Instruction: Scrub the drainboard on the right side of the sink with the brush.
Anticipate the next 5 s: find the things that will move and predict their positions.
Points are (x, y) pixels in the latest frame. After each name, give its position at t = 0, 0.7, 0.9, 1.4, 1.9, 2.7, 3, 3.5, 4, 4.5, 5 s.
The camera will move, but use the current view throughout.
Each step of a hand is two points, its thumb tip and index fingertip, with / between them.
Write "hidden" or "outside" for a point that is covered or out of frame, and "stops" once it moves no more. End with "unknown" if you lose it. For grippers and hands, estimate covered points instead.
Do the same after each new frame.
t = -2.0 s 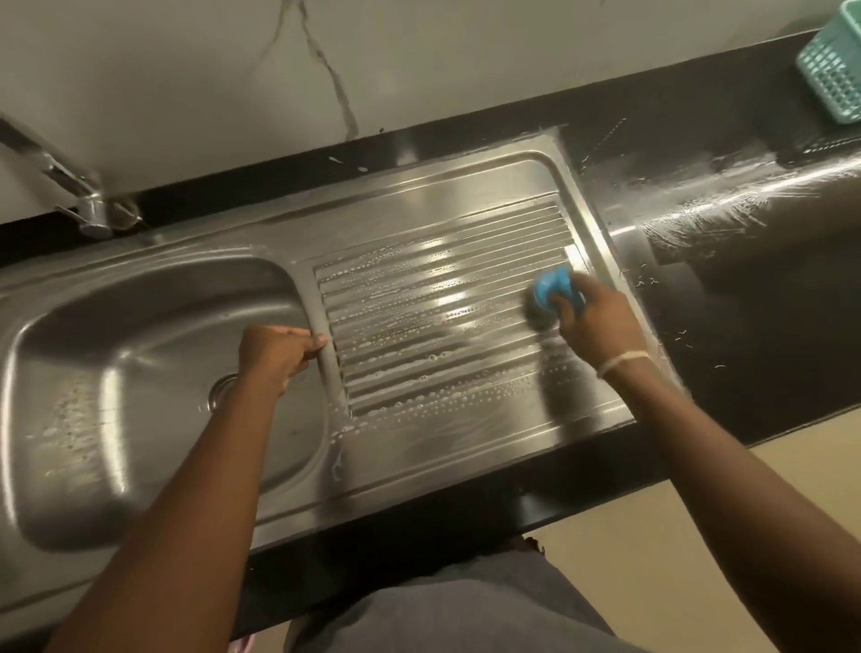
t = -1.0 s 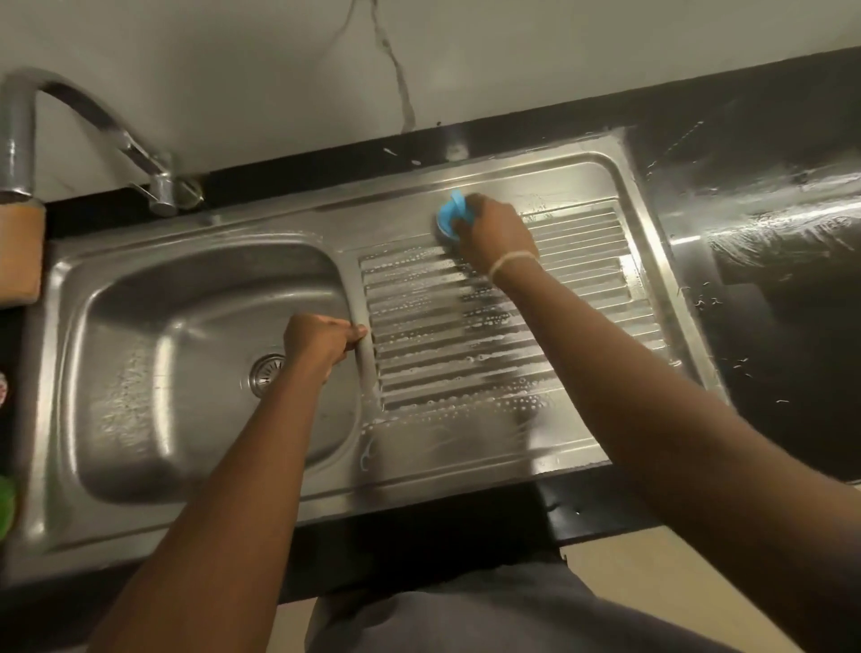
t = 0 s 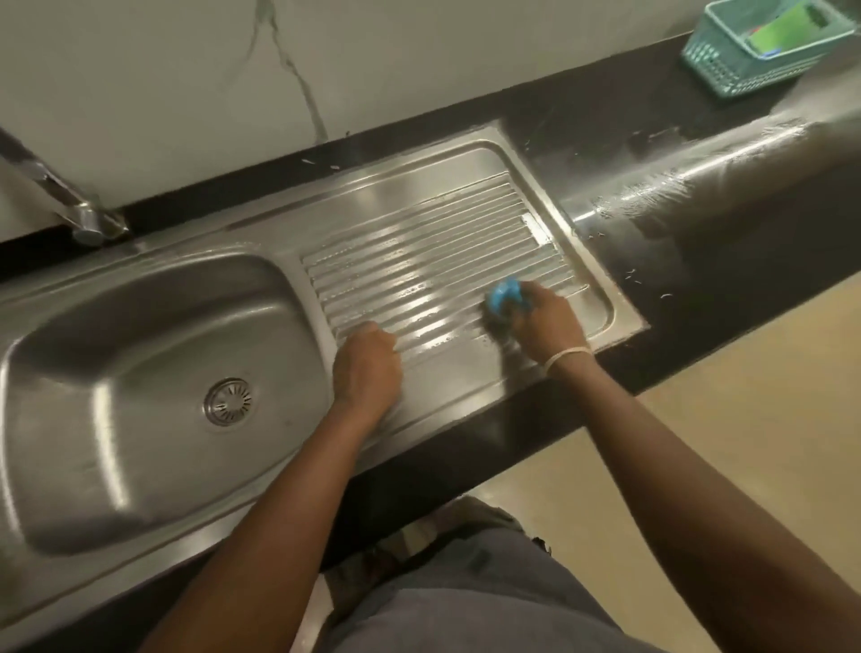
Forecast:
blue scrub brush: (506, 299) (546, 333) (348, 430) (536, 342) (552, 304) (268, 216) (375, 208) (294, 217) (438, 159) (228, 262) outside
left hand: (384, 354)/(395, 360) (324, 397)/(338, 406) (327, 398)/(339, 393) (343, 401)/(335, 389) (343, 403)/(330, 388) (342, 400)/(314, 386) (342, 405)/(319, 388) (343, 398)/(320, 387) (342, 399)/(320, 387) (159, 431)/(136, 430) outside
right hand: (514, 305)/(514, 290) (542, 346)/(553, 337) (357, 440)/(363, 417) (536, 347)/(543, 334) (558, 318)/(558, 298) (279, 224)/(285, 216) (381, 220)/(388, 214) (302, 227)/(310, 224) (440, 173)/(454, 174) (243, 271)/(258, 264) outside

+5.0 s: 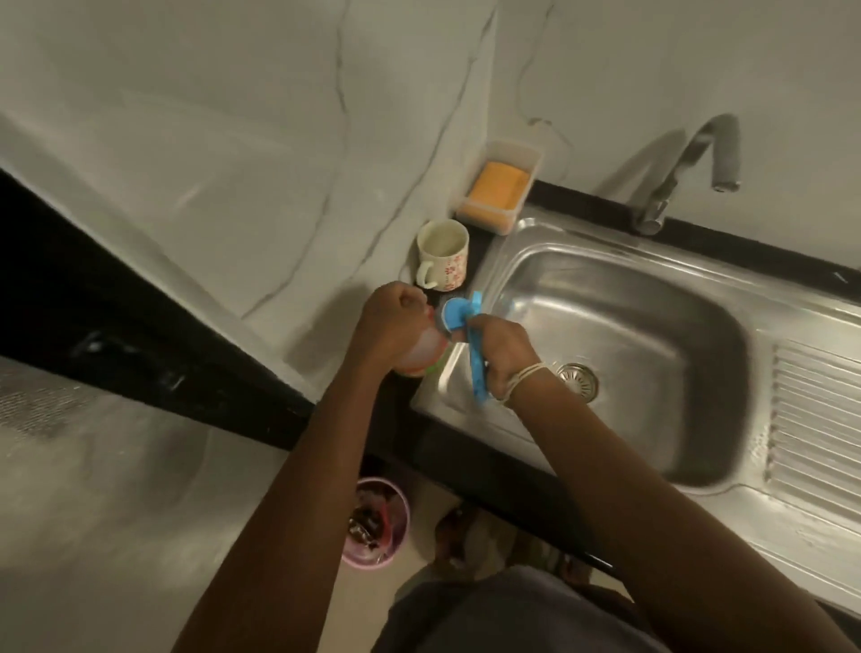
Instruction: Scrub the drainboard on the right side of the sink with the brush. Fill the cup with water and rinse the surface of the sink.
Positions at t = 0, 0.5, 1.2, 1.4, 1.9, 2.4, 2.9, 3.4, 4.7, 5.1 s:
blue scrub brush: (468, 327) (419, 329) (417, 334) (417, 335) (418, 336) (411, 340) (397, 334) (370, 345) stops
cream mug with red flowers: (443, 254) (443, 254) (443, 254) (446, 249) (447, 247) (454, 244) (564, 240) (647, 259) (661, 259) (662, 262)
left hand: (419, 309)/(429, 308) (393, 348)/(395, 343) (392, 358)/(383, 324) unknown
right hand: (472, 325)/(463, 332) (396, 340)/(398, 342) (415, 279)/(424, 295) (402, 266)/(418, 280) (414, 273)/(416, 275) (435, 261)/(435, 261) (581, 267)/(571, 271) (696, 272)/(672, 286) (702, 264)/(685, 279) (699, 265)/(676, 281)

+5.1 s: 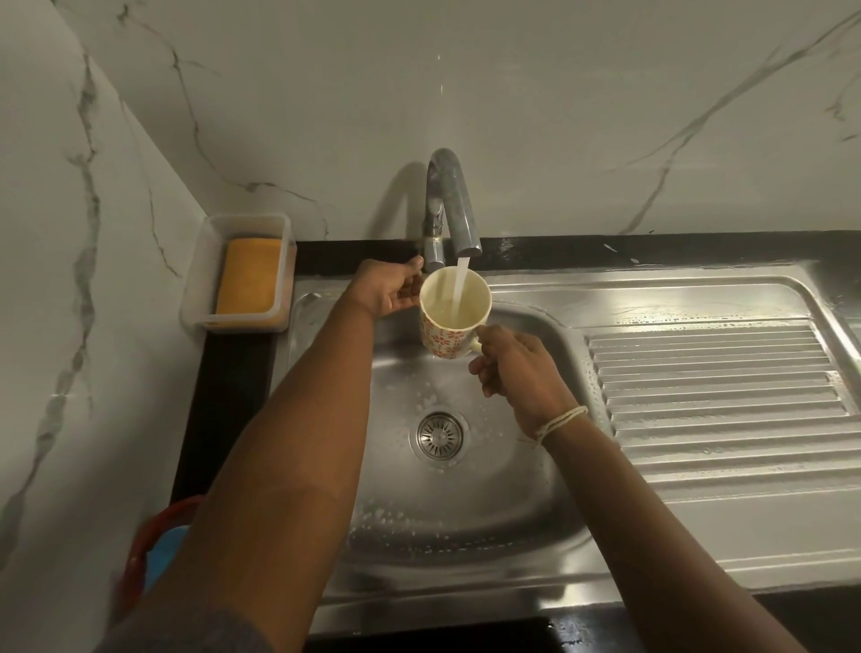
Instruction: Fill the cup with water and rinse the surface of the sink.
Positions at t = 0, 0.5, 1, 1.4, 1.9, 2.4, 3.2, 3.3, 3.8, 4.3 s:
cream mug with red flowers: (455, 312) (454, 316) (455, 324) (454, 325) (455, 326) (572, 352) outside outside outside outside
left hand: (424, 265)/(425, 273) (425, 264)/(425, 274) (425, 263)/(425, 274) (424, 263)/(426, 274) (428, 257)/(421, 269) (456, 285)/(446, 287) outside/(836, 461) outside/(827, 462) (771, 501)/(731, 462) outside/(843, 453)
right hand: (483, 327)/(468, 352) (481, 330)/(467, 353) (483, 338)/(472, 362) (480, 340)/(469, 364) (483, 341)/(476, 367) (607, 375)/(598, 398) outside outside outside outside

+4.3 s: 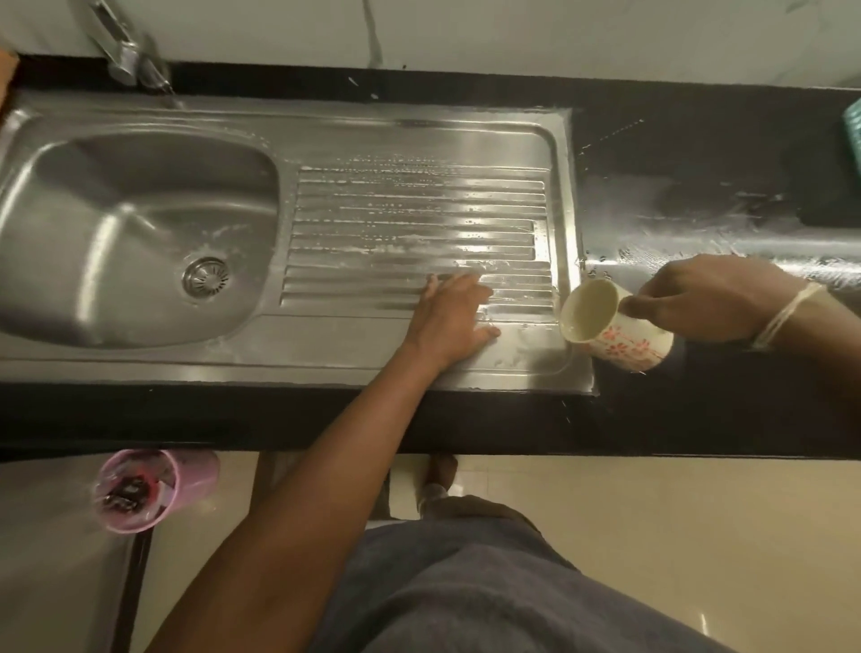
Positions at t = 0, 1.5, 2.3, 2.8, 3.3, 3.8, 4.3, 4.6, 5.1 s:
cream mug with red flowers: (616, 324) (541, 227) (494, 205) (172, 151) (30, 87) (55, 84) (67, 91) (75, 98) (60, 94)
chrome faucet handle: (121, 66) (121, 66) (121, 66) (121, 66) (110, 52) (129, 69) (126, 74) (121, 72) (114, 68)
left hand: (499, 328)/(490, 285) (496, 221)/(483, 187) (347, 206)/(332, 176) (75, 79)/(66, 77) (90, 41)/(91, 60) (99, 64)/(117, 83) stops
right hand: (621, 301)/(636, 317) (529, 186)/(560, 206) (462, 169)/(495, 173) (172, 114)/(205, 156) (56, 78)/(52, 112) (69, 93)/(92, 133) (64, 87)/(95, 134) (82, 94)/(105, 135) (78, 95)/(75, 124)

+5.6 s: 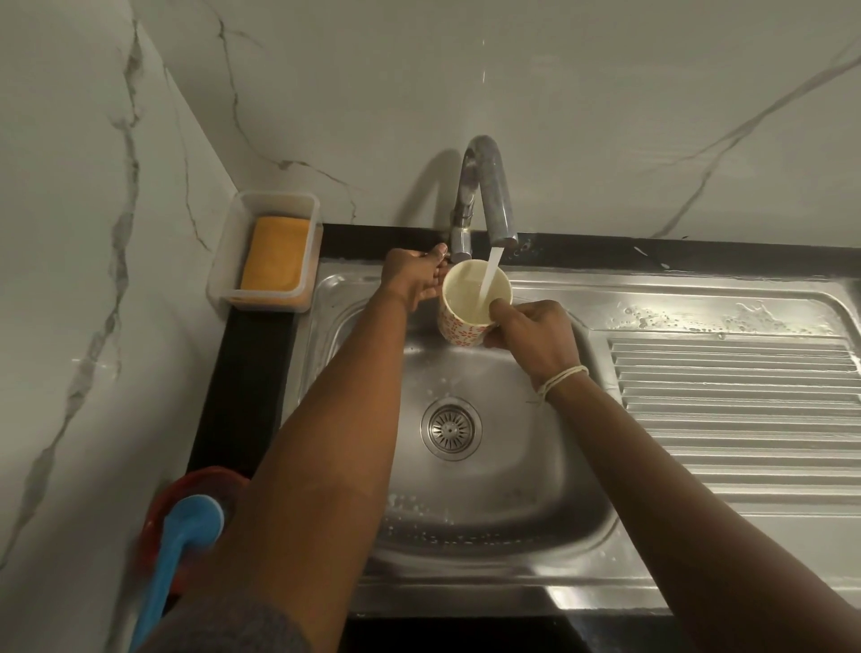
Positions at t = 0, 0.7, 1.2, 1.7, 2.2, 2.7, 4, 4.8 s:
cream mug with red flowers: (472, 303) (475, 309) (477, 306) (478, 305) (549, 325) outside outside outside
left hand: (445, 247)/(447, 261) (446, 247)/(447, 262) (447, 249)/(449, 264) (447, 247)/(446, 263) (461, 252)/(455, 257) (705, 355)/(690, 340) (809, 356)/(790, 330) (814, 401)/(795, 361)
right hand: (495, 306)/(483, 331) (500, 311)/(487, 331) (500, 308)/(488, 331) (502, 307)/(489, 332) (578, 331)/(568, 362) outside outside outside

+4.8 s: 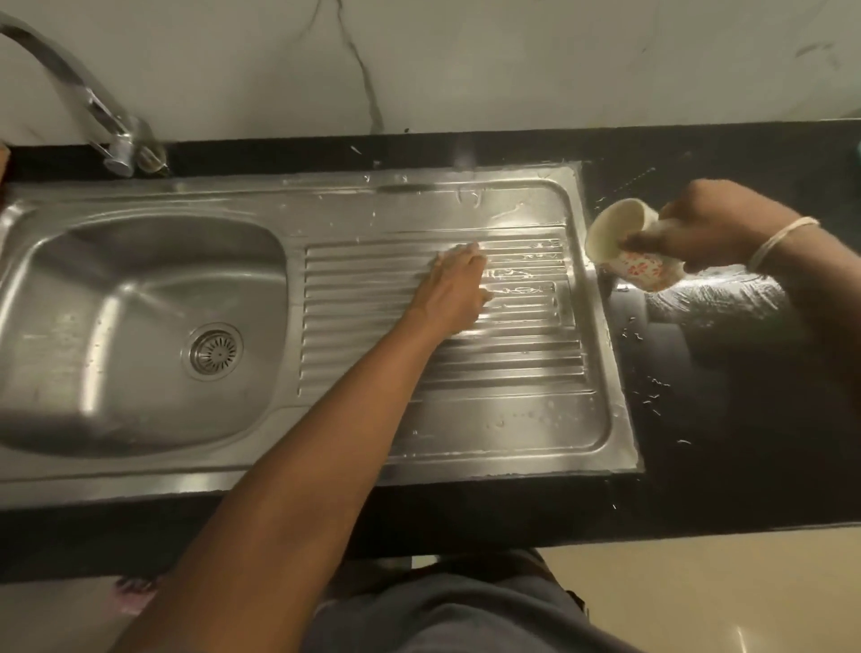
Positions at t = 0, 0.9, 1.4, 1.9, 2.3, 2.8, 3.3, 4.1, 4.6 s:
cream mug with red flowers: (635, 246) (589, 391) (505, 453) (623, 440) (550, 432) (305, 352) (96, 246) (44, 215) (49, 206)
chrome faucet handle: (116, 158) (116, 158) (116, 158) (116, 158) (116, 158) (116, 158) (109, 139) (141, 165) (139, 161)
left hand: (490, 290)/(483, 251) (423, 392)/(424, 357) (440, 414)/(426, 369) (461, 426)/(450, 381) (423, 428)/(411, 385) (245, 324)/(239, 302) (104, 140)/(100, 138) (100, 165)/(105, 166) (111, 167)/(100, 173)
right hand: (621, 240)/(661, 261) (588, 380)/(621, 411) (473, 445)/(515, 424) (599, 412)/(634, 431) (489, 409)/(524, 400) (252, 326)/(299, 320) (105, 236)/(121, 254) (68, 210)/(61, 234) (68, 207)/(68, 230)

